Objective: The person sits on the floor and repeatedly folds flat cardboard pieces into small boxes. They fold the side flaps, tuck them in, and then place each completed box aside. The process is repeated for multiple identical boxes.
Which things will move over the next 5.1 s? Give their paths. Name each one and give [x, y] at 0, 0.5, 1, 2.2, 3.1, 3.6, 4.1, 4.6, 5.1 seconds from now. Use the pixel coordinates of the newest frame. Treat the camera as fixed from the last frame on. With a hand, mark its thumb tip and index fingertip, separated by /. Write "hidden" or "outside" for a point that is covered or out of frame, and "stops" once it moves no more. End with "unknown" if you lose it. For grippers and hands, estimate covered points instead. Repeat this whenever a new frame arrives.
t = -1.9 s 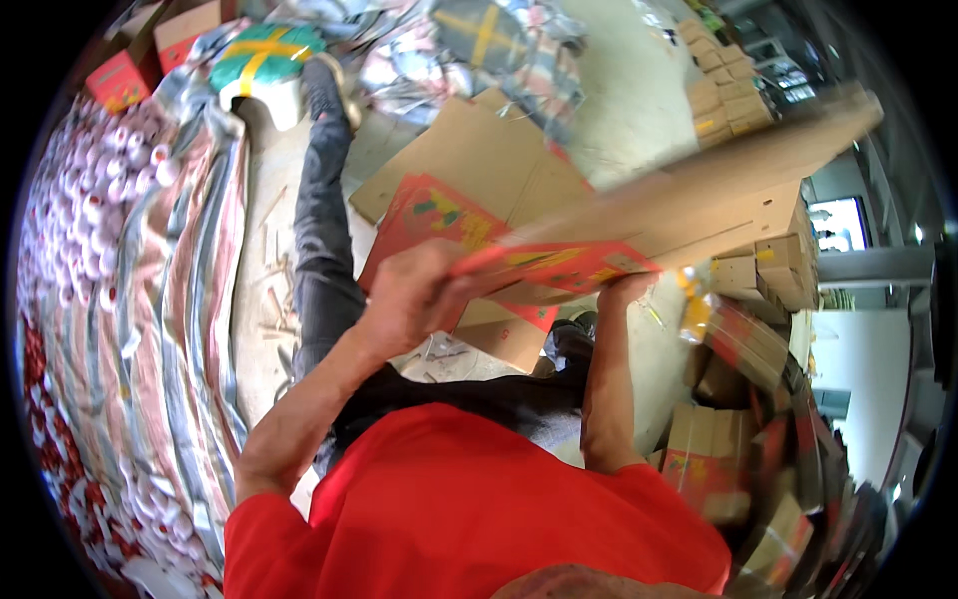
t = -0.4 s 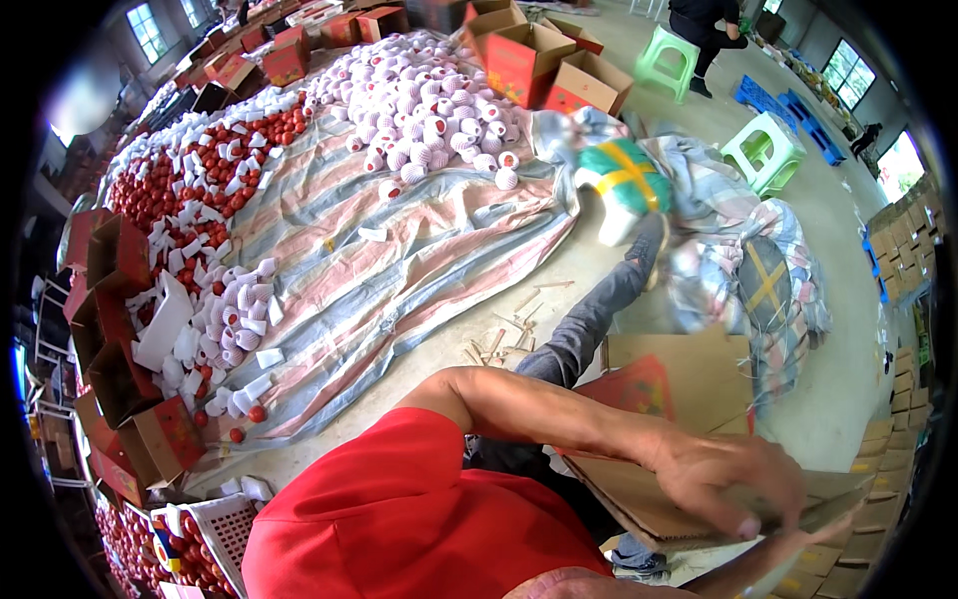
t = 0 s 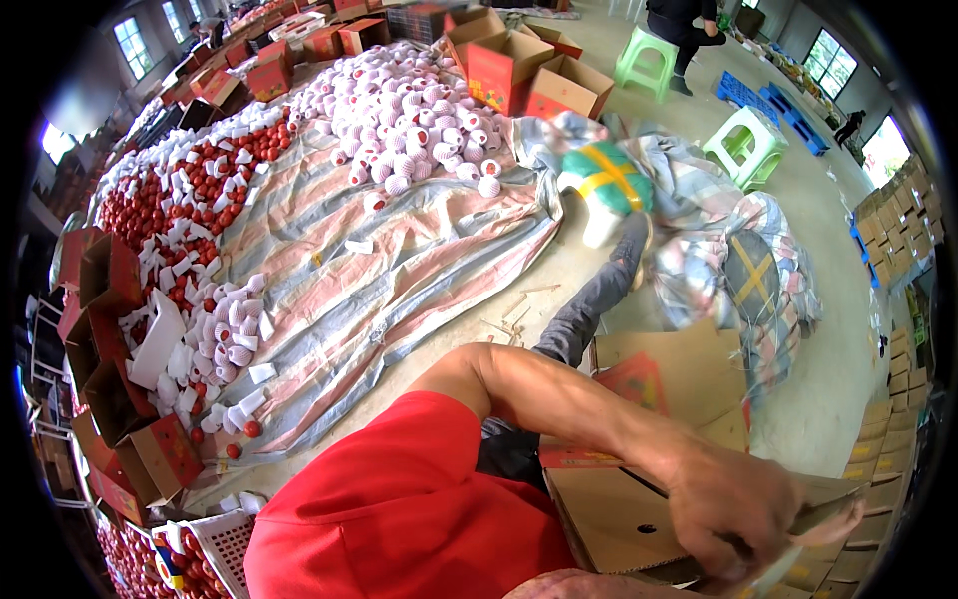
red and brown cardboard box: [644, 517] [718, 445] [705, 482] [699, 452] [689, 461] [672, 456] [662, 447] [701, 446] [670, 459]
left hand: [729, 577]/[730, 559] [734, 413]/[726, 365] [815, 509]/[804, 476] [704, 472]/[728, 461] [700, 446]/[699, 434] [696, 419]/[713, 413] [678, 411]/[689, 403] [696, 427]/[690, 428] [622, 405]/[657, 390]
right hand: [831, 453]/[838, 431] [855, 437]/[843, 408] [810, 495]/[802, 484] [738, 479]/[754, 447] [761, 468]/[773, 451] [699, 450]/[709, 431] [692, 457]/[700, 444] [714, 478]/[750, 477] [685, 513]/[688, 514]

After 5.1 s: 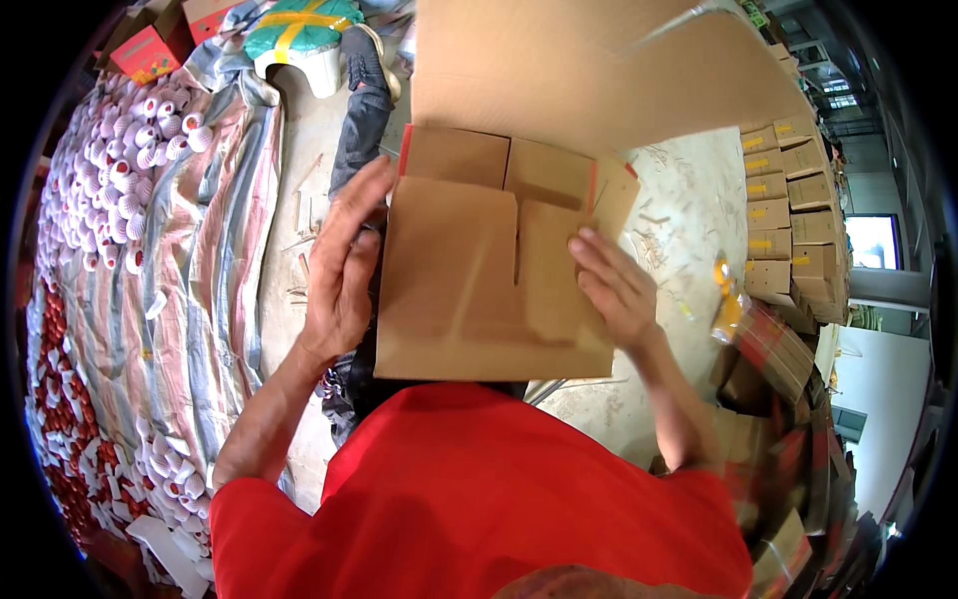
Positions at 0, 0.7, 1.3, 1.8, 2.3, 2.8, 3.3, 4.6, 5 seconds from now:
red and brown cardboard box: [501, 240] [490, 252] [511, 189] [508, 181] [489, 188] [495, 202] [507, 177] [529, 171] [524, 164]
left hand: [380, 237]/[403, 186] [400, 315]/[411, 258] [413, 247]/[448, 196] [472, 209]/[459, 188] [452, 163]/[402, 124] [465, 183]/[429, 137] [530, 7]/outside [525, 90]/[525, 74] [509, 90]/[504, 70]
right hand: [583, 274]/[588, 274] [559, 303]/[560, 293] [575, 230]/[578, 212] [598, 244]/[586, 218] [555, 183]/[578, 183] [554, 216]/[580, 200] [566, 195]/[583, 185] [569, 198]/[575, 189] [566, 201]/[574, 191]

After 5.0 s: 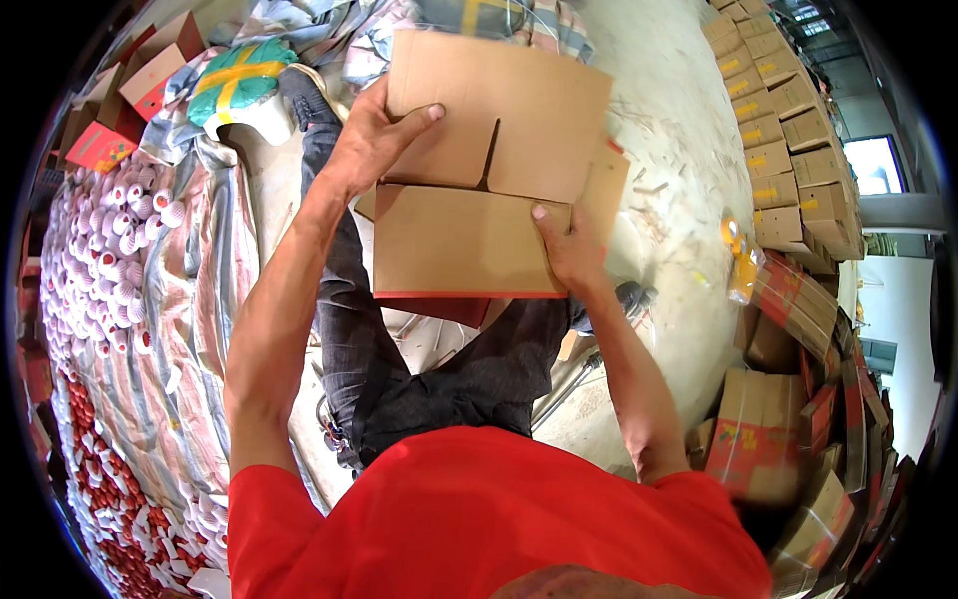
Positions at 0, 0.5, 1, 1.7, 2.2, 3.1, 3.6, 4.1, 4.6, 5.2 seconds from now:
red and brown cardboard box: [482, 183] [472, 193] [469, 181] [454, 217] [449, 275] [453, 312] [448, 321] [453, 302] [454, 259] [490, 216]
left hand: [442, 109]/[435, 85] [424, 125]/[417, 98] [420, 117]/[415, 90] [403, 179]/[400, 151] [400, 200]/[427, 150] [411, 357]/[429, 312] [404, 352]/[425, 308] [417, 364]/[440, 303] [448, 270]/[448, 181] [401, 234]/[405, 242]
right hand: [538, 210]/[548, 193] [534, 220]/[549, 189] [552, 184]/[550, 175] [529, 133]/[536, 93] [543, 208]/[558, 159] [536, 349]/[569, 326] [531, 353]/[559, 327] [518, 350]/[528, 326] [478, 164]/[480, 125] [572, 168]/[585, 133]

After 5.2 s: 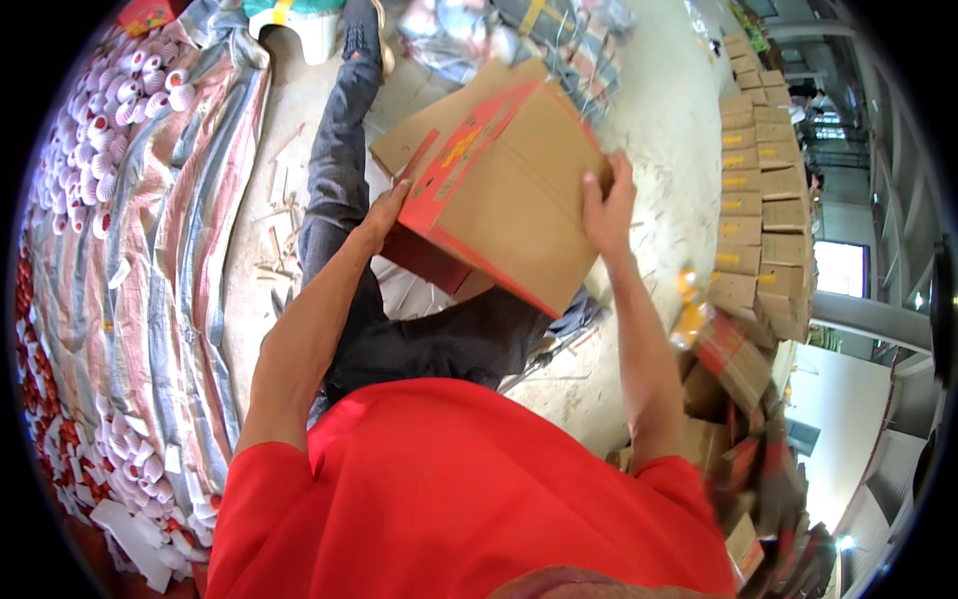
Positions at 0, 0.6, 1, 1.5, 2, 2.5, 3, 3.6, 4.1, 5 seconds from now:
red and brown cardboard box: [501, 195] [484, 95] [492, 220] [459, 239] [468, 230] [471, 193] outside hidden hidden hidden
red and brown cardboard box: [427, 135] [427, 135] [427, 135] [427, 135] [427, 135] [427, 135] [427, 135] [495, 218] [501, 212] [568, 222]
left hand: [406, 187]/[403, 198] [483, 218]/[470, 209] [446, 332]/[448, 320] [417, 244]/[424, 230] [443, 248]/[442, 230] [509, 255]/[508, 245] outside [389, 167]/[388, 152] [428, 208]/[419, 184] [452, 177]/[467, 154]
right hand: [593, 175]/[613, 151] [647, 194]/[636, 184] [574, 198]/[575, 185] [542, 209]/[543, 185] [553, 206]/[553, 186] [603, 226]/[589, 212] [601, 252]/[601, 250] [544, 263]/[547, 261] [544, 277]/[558, 282] [695, 309]/[696, 279]

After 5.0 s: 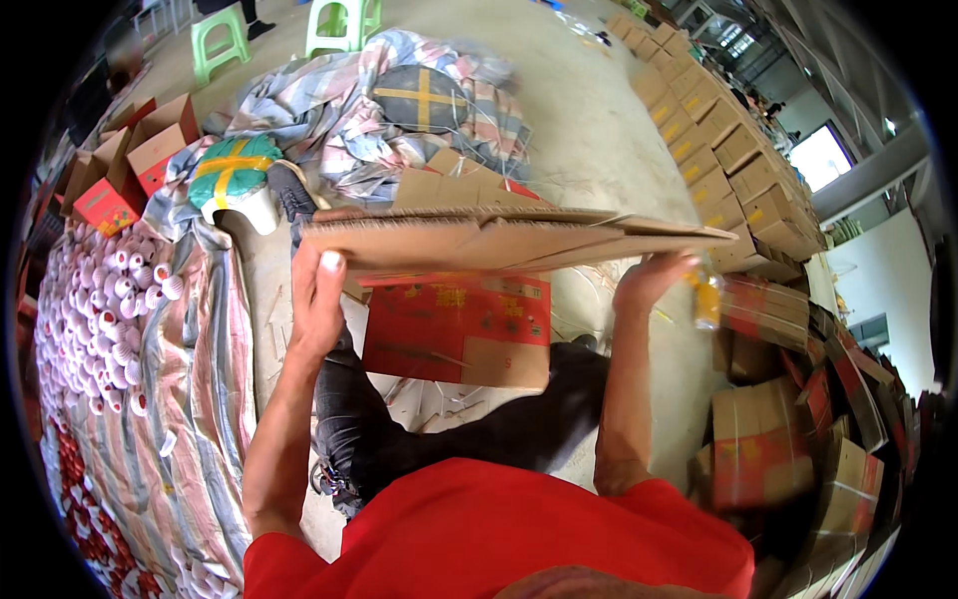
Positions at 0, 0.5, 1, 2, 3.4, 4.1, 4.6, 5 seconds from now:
red and brown cardboard box: [501, 243] [537, 308] [563, 312] [514, 237] [497, 234] [516, 205] [488, 202] [474, 230]
left hand: [336, 253]/[357, 227] [432, 474]/[544, 375] [531, 420]/[522, 379] [541, 176]/[507, 175] [470, 253]/[492, 210] [443, 247]/[467, 212] [484, 255]/[510, 223] [468, 219]/[487, 209]
right hand: [694, 256]/[681, 227] [718, 237]/[691, 214] [710, 244]/[700, 219] [651, 140]/[619, 156] [545, 236]/[546, 227] [575, 224]/[567, 223] [509, 214]/[514, 189] [497, 259]/[496, 222]

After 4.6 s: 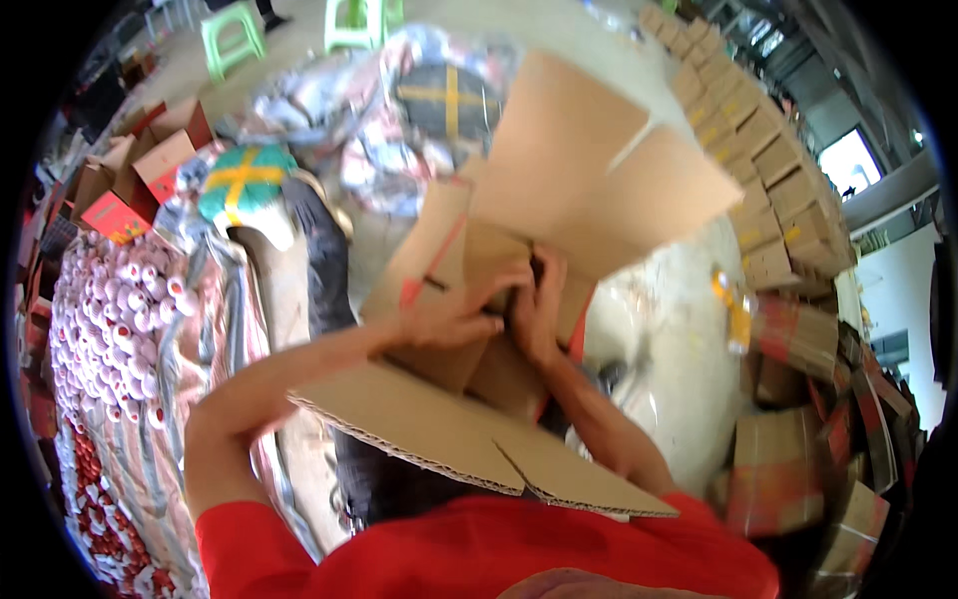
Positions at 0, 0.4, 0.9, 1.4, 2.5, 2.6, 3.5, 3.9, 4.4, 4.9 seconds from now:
red and brown cardboard box: [501, 307] [492, 319] [477, 302] [491, 311] [459, 386] [455, 389] [440, 371] [436, 320] [427, 322] [426, 314]
left hand: [500, 325]/[529, 290] [483, 288]/[503, 271] [337, 393]/[383, 365] [388, 337]/[412, 333] [393, 431]/[384, 388] [392, 438]/[382, 396] [377, 427]/[375, 393] [351, 374]/[359, 341] [408, 402]/[390, 364] [405, 383]/[391, 344]
right hand: [528, 270]/[535, 242] [515, 318]/[514, 278] [531, 297]/[538, 280] [585, 306]/[620, 276] [536, 429]/[531, 427] [533, 432]/[528, 428] [522, 402]/[512, 392] [520, 352]/[501, 320] [514, 348]/[492, 321] [535, 361]/[521, 326]

